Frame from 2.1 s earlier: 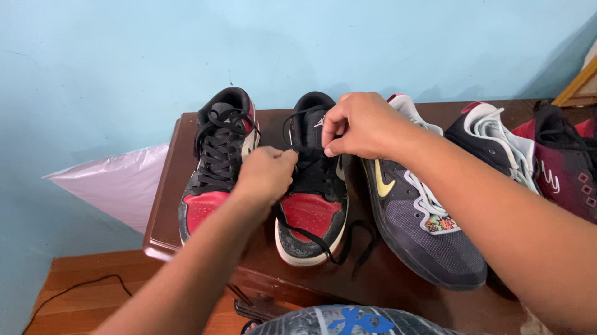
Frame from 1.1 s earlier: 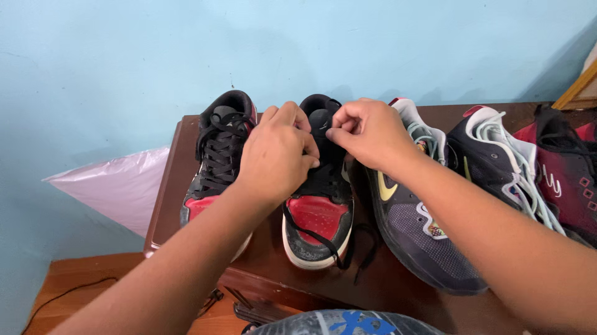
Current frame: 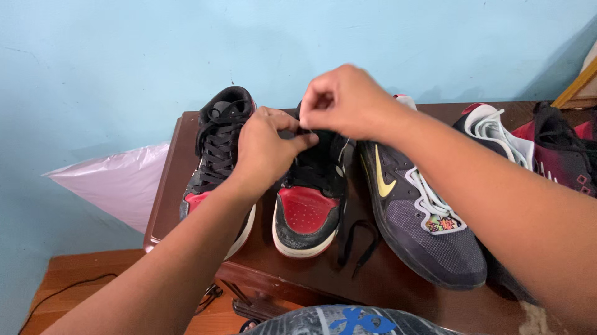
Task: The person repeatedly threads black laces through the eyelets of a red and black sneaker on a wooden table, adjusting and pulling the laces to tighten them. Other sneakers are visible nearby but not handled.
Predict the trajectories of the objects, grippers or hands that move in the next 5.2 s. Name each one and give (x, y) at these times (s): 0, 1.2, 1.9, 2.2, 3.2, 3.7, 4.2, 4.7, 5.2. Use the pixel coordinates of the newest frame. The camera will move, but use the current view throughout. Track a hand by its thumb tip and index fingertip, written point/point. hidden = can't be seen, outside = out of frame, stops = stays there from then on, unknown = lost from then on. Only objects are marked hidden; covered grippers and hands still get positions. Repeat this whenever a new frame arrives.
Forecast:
black shoelace: (311, 149) (304, 120) (304, 90) (285, 93) (325, 163) (330, 160) (332, 147) (335, 146) (344, 135)
left hand: (314, 139)/(298, 130) (312, 86)/(300, 101) (317, 119)/(305, 125) (264, 93)/(259, 88) (318, 158)/(319, 157) (331, 177)/(327, 144) (330, 156)/(327, 146) (346, 146)/(339, 142) (337, 166)/(333, 147)
right hand: (308, 121)/(309, 117) (316, 106)/(315, 96) (319, 29)/(315, 34) (339, 127)/(334, 125) (334, 167)/(336, 160) (342, 158)/(346, 154) (346, 148)/(348, 147) (335, 161)/(342, 149) (360, 130)/(368, 132)

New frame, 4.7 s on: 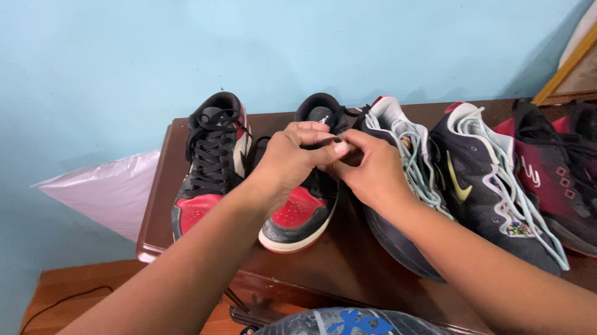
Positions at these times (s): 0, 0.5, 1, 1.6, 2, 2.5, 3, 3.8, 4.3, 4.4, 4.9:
red and black sneaker: (306, 184) (310, 181) (307, 181) (312, 185) (306, 182) (315, 183) (329, 187) (315, 175) (312, 177) stops
black shoelace: (328, 149) (337, 138) (326, 149) (329, 150) (306, 154) (334, 166) (370, 151) (340, 171) (339, 165) (339, 165) (313, 176)
left hand: (340, 149)/(333, 145) (331, 169)/(327, 150) (323, 156)/(312, 148) (344, 150)/(339, 150) (333, 112)/(330, 107) (290, 104)/(285, 86) (341, 186)/(343, 140) (318, 177)/(336, 139) (316, 180)/(334, 140) (316, 180)/(333, 140) (290, 173)/(281, 156)
right hand: (330, 164)/(335, 152) (353, 133)/(360, 135) (355, 128)/(344, 134) (336, 161)/(337, 152) (331, 169)/(348, 168) (361, 166)/(364, 166) (383, 140)/(389, 141) (356, 150)/(359, 151) (353, 156)/(369, 162) (357, 150)/(369, 161) (317, 172)/(333, 157)

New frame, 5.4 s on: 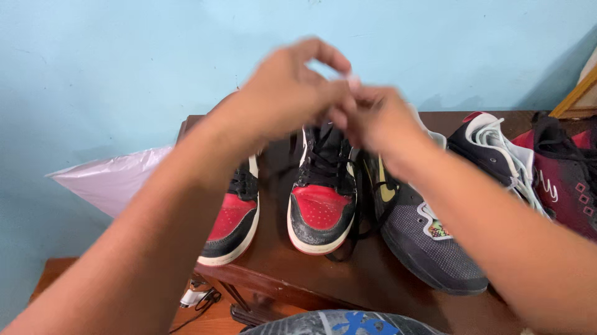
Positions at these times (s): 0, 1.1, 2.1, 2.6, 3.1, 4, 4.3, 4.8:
red and black sneaker: (323, 181) (329, 180) (329, 182) (338, 182) (333, 182) (338, 181) stops
black shoelace: (326, 149) (326, 168) (325, 168) (332, 160) (323, 161) (333, 166) (318, 152) (333, 167)
left hand: (342, 90)/(335, 80) (316, 171)/(315, 136) (323, 181)/(318, 128) (314, 157)/(317, 141) (301, 159)/(304, 153) (316, 162)/(313, 162) (284, 141)/(276, 150) (317, 158)/(309, 159)
right hand: (339, 105)/(332, 114) (325, 159)/(328, 153) (320, 162)/(326, 159) (350, 155)/(343, 152) (326, 146)/(320, 134) (352, 147)/(314, 131) stops

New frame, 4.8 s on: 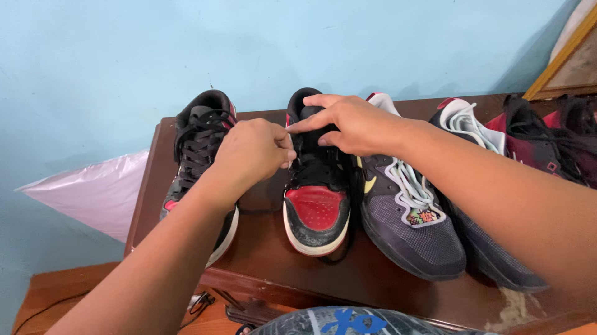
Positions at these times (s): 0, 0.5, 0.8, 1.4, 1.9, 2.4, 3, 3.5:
black shoelace: (308, 166) (280, 144) (299, 164) (297, 161) (294, 165) (295, 164) (308, 174) (319, 170)
left hand: (293, 157)/(285, 159) (208, 83)/(220, 98) (289, 128)/(275, 133) (277, 149)/(278, 153) (276, 155)/(280, 157) (285, 154)/(281, 153) (263, 129)/(273, 125) (299, 174)/(302, 147)
right hand: (325, 143)/(292, 130) (325, 145)/(289, 127) (314, 154)/(318, 141) (309, 163)/(314, 153) (304, 155)/(307, 148) (302, 150)/(305, 148) (360, 123)/(353, 111) (334, 170)/(340, 166)

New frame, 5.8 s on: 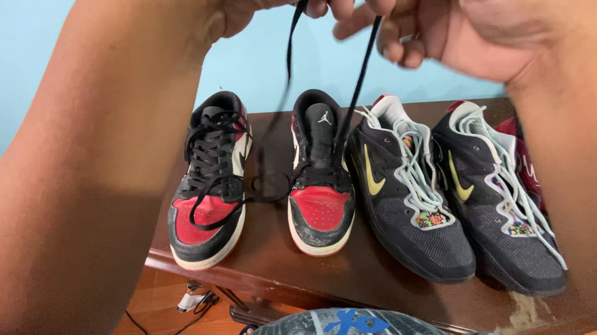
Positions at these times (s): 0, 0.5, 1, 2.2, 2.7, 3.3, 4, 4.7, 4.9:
black shoelace: (340, 130) (370, 126) (353, 154) (336, 164) (333, 164) (329, 173) (327, 168) stops
left hand: (384, 10)/(380, 21) (304, 84)/(303, 76) (316, 129)/(320, 119) (325, 172)/(323, 172) (320, 175)/(320, 175) (329, 204)/(317, 142) (336, 200)/(315, 139) (338, 197)/(317, 138) (337, 193)/(318, 136)
right hand: (385, 1)/(380, 15) outside (478, 39)/(474, 31) (336, 165)/(346, 170) (334, 166)/(346, 173) (341, 176)/(339, 166) (341, 174)/(343, 171) (337, 172)/(344, 181) (337, 172)/(343, 184)

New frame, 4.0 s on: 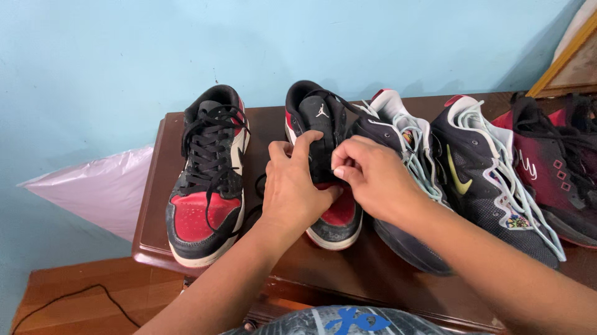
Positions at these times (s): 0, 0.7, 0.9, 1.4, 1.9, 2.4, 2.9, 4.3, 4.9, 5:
black shoelace: (328, 163) (331, 163) (332, 161) (335, 160) (340, 157) (329, 147) (336, 144) (342, 143) (337, 153) (343, 181)
left hand: (337, 195)/(316, 133) (338, 192)/(317, 132) (338, 188)/(319, 130) (339, 193)/(318, 131) (333, 178)/(331, 132) (357, 152)/(351, 145) (341, 151)/(327, 143) (357, 152)/(353, 153) (365, 151)/(354, 152) (363, 142)/(352, 150)
right hand: (342, 168)/(344, 165) (338, 166)/(345, 175) (339, 166)/(344, 179) (342, 163)/(350, 171) (331, 193)/(331, 195) (334, 180)/(356, 169) (334, 175)/(351, 163) (331, 176)/(347, 165) (343, 165)/(351, 141) (351, 162)/(354, 145)

